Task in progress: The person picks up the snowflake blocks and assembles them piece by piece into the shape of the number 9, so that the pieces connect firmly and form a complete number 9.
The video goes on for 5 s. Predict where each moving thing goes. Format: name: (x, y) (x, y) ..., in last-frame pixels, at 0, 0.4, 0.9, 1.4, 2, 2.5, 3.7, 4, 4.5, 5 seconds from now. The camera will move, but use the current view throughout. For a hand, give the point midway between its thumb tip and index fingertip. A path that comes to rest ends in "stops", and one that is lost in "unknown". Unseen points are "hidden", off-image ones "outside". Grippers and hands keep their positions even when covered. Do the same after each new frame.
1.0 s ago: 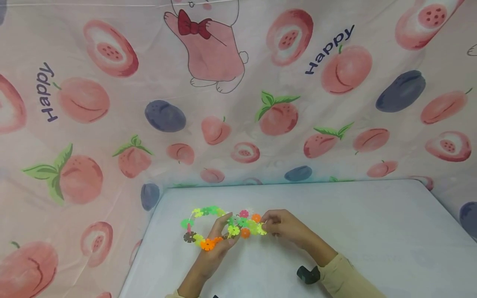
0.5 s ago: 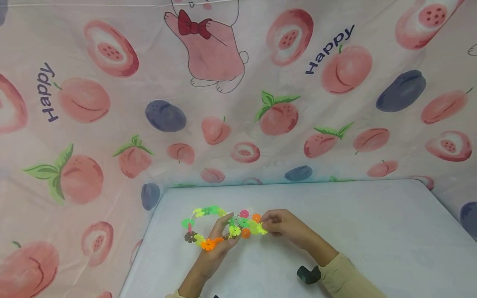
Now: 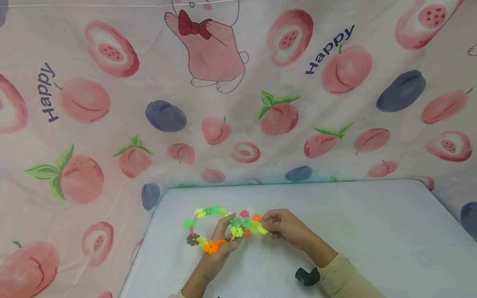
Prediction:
multicolored snowflake block chain: (225, 227) (225, 228) (224, 226) (223, 226) (221, 226) (219, 226) stops
yellow snowflake block: (263, 230) (263, 230) (261, 230) (258, 227) (256, 227) (254, 228) (250, 224) stops
orange snowflake block: (257, 218) (257, 218) (257, 218) (257, 218) (257, 218) (256, 218) (258, 226) stops
left hand: (238, 227) (240, 227) (238, 224) (235, 223) (234, 222) (232, 223) stops
right hand: (262, 225) (261, 225) (258, 224) (259, 219) (258, 215) (259, 217) (259, 227) stops

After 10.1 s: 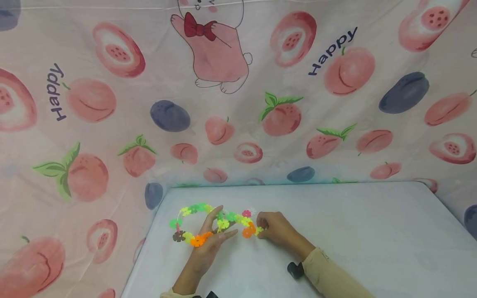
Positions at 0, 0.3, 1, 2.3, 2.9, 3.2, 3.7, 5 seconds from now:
left hand: (224, 217) (225, 216) (225, 216) (231, 221) (235, 224) (234, 224) (236, 228) (235, 224)

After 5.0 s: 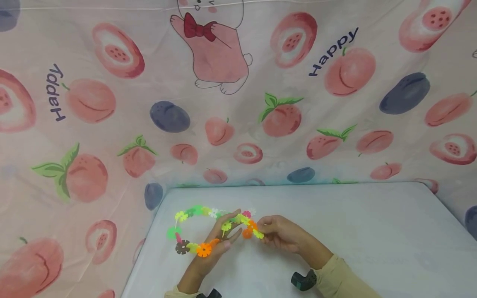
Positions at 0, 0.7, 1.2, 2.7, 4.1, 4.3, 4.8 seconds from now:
multicolored snowflake block chain: (215, 227) (214, 223) (211, 223) (208, 223) (203, 224) stops
yellow snowflake block: (247, 221) (246, 220) (243, 221) (237, 224) (232, 219) (232, 217) (230, 215)
orange snowflake block: (253, 227) (252, 226) (249, 227) (243, 230) (238, 224) (238, 222) (237, 220)
yellow snowflake block: (259, 234) (258, 235) (255, 235) (247, 239) (243, 231) (243, 229) (243, 226)
left hand: (235, 225) (227, 215) (225, 216) (225, 219) (221, 211) stops
right hand: (256, 228) (257, 230) (255, 229) (253, 236) stops

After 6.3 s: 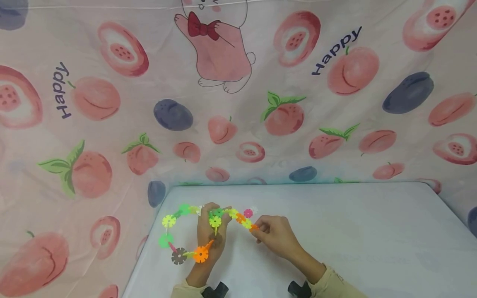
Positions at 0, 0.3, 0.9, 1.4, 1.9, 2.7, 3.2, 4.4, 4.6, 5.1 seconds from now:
multicolored snowflake block chain: (207, 226) (209, 228) (207, 226) (201, 226) (202, 226) (200, 222) stops
yellow snowflake block: (233, 213) (235, 214) (232, 216) (226, 216) (227, 217) (226, 214) (223, 206) (225, 203) (226, 204) (228, 207)
orange snowflake block: (241, 218) (242, 219) (238, 222) (233, 222) (234, 223) (232, 218) (230, 211) (232, 209) (233, 209) (235, 212)
yellow snowflake block: (247, 223) (247, 226) (243, 229) (239, 229) (239, 229) (238, 225) (236, 217) (238, 214) (238, 215) (240, 217)
orange snowflake block: (254, 228) (253, 229) (251, 234) (245, 235) (245, 236) (243, 231) (243, 221) stops
white snowflake block: (254, 210) (254, 210) (254, 210) (254, 210) (254, 210) (258, 222) (254, 228) (252, 227) (252, 227) (251, 231)
left hand: (226, 209) (229, 211) (225, 211) (220, 209) (221, 209) (219, 206) (216, 201) (216, 200) (217, 200) (219, 203)
right hand: (253, 232) (253, 233) (253, 236) (255, 215) (254, 211) (260, 219) (254, 226) stops

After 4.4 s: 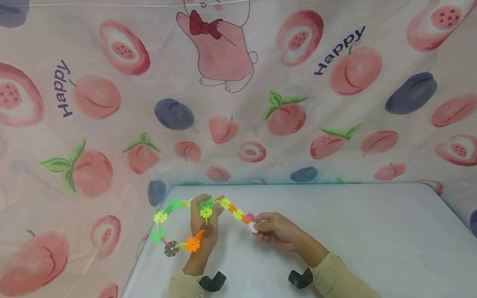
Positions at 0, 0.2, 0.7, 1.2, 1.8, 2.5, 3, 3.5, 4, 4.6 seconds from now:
yellow snowflake block: (226, 203) (227, 204) (228, 207) (230, 211) (230, 215) (228, 214) (229, 214) (225, 213) (220, 208) (217, 203)
orange snowflake block: (233, 209) (233, 209) (236, 212) (237, 217) (236, 221) (234, 221) (234, 221) (230, 219) (226, 213) (224, 208)
yellow snowflake block: (238, 214) (239, 215) (241, 217) (241, 224) (239, 229) (238, 229) (238, 229) (235, 227) (232, 219) (229, 213)
orange snowflake block: (245, 219) (246, 219) (247, 222) (247, 230) (245, 236) (243, 237) (243, 236) (240, 234) (238, 225) (236, 218)
white snowflake block: (253, 228) (253, 228) (252, 231) (252, 239) (249, 245) (247, 246) (247, 245) (245, 243) (244, 232) (243, 224)
pink snowflake block: (250, 217) (250, 217) (250, 217) (250, 217) (250, 217) (250, 217) (251, 220) (252, 221) (254, 229) (252, 230)
left hand: (217, 200) (218, 200) (220, 203) (222, 203) (220, 204) (219, 205) (219, 204) (216, 204) (211, 201) (206, 198)

